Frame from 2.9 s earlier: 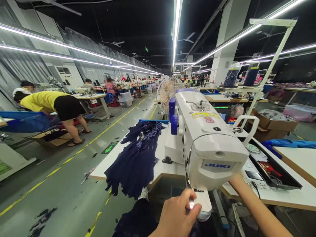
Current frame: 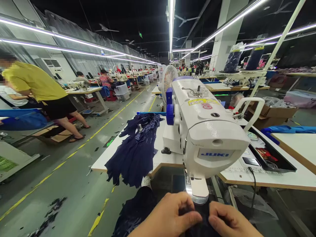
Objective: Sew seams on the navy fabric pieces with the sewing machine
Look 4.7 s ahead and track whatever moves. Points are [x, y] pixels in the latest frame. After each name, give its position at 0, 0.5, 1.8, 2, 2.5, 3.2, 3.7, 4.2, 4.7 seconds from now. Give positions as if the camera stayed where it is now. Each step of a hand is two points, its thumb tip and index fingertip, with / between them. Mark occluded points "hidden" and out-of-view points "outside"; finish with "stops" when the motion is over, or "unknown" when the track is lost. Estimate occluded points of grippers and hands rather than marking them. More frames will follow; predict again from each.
navy fabric piece: [201, 223] [205, 196] [205, 195] stops
left hand: [201, 220]/[193, 215] [189, 180]/[186, 185] [190, 174]/[190, 179] [191, 174]/[190, 178] [190, 174]/[189, 176] [190, 173]/[189, 176] stops

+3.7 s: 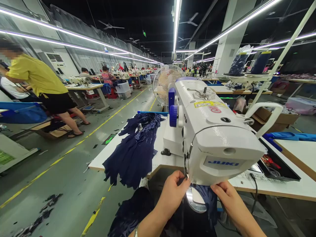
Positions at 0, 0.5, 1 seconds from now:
right hand: [212, 181]/[205, 172] [211, 180]/[206, 175] [211, 182]/[208, 180]

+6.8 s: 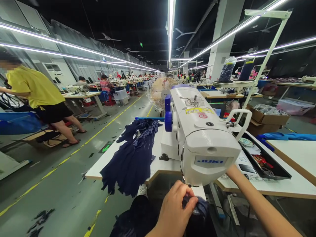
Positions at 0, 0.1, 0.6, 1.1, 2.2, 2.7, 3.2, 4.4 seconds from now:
navy fabric piece: [200, 209] [200, 210] [200, 205] [198, 205] [201, 204] [202, 204] [201, 204] [204, 203]
left hand: [194, 198]/[194, 200] [194, 198]/[194, 199] [194, 191]/[195, 193] [193, 191]/[189, 190] [193, 187]/[191, 183] [193, 186]/[191, 183] [192, 186]/[190, 184] [188, 183]/[184, 181]
right hand: [212, 151]/[212, 154] [215, 154]/[214, 157] [205, 186]/[205, 188] [209, 204]/[197, 199] [204, 193]/[199, 189] [195, 185]/[191, 181] unknown

